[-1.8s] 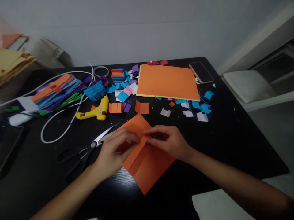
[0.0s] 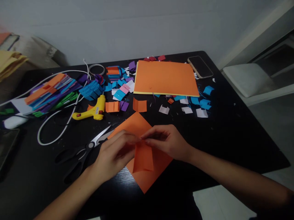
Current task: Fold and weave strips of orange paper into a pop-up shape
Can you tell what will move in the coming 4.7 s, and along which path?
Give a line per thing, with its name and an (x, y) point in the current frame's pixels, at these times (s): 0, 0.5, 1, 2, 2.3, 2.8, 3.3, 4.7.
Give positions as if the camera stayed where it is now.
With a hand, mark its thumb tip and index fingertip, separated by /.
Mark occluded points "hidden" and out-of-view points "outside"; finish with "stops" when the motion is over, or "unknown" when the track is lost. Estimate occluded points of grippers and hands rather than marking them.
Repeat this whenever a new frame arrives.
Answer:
small folded orange paper piece: (143, 157) (143, 154) (146, 158) (141, 153) (139, 152) (143, 157) (146, 163) (143, 153)
left hand: (136, 147)/(140, 143) (137, 147)/(138, 145) (138, 147)/(139, 145) (136, 146)/(139, 142) (136, 145)/(140, 141) (138, 148)/(142, 144) (138, 150)/(144, 149) (136, 147)/(139, 145)
right hand: (144, 142)/(141, 139) (143, 143)/(142, 138) (142, 144)/(142, 139) (142, 140)/(143, 140) (143, 142)/(143, 140) (140, 148)/(143, 145) (143, 151)/(145, 151) (144, 145)/(142, 144)

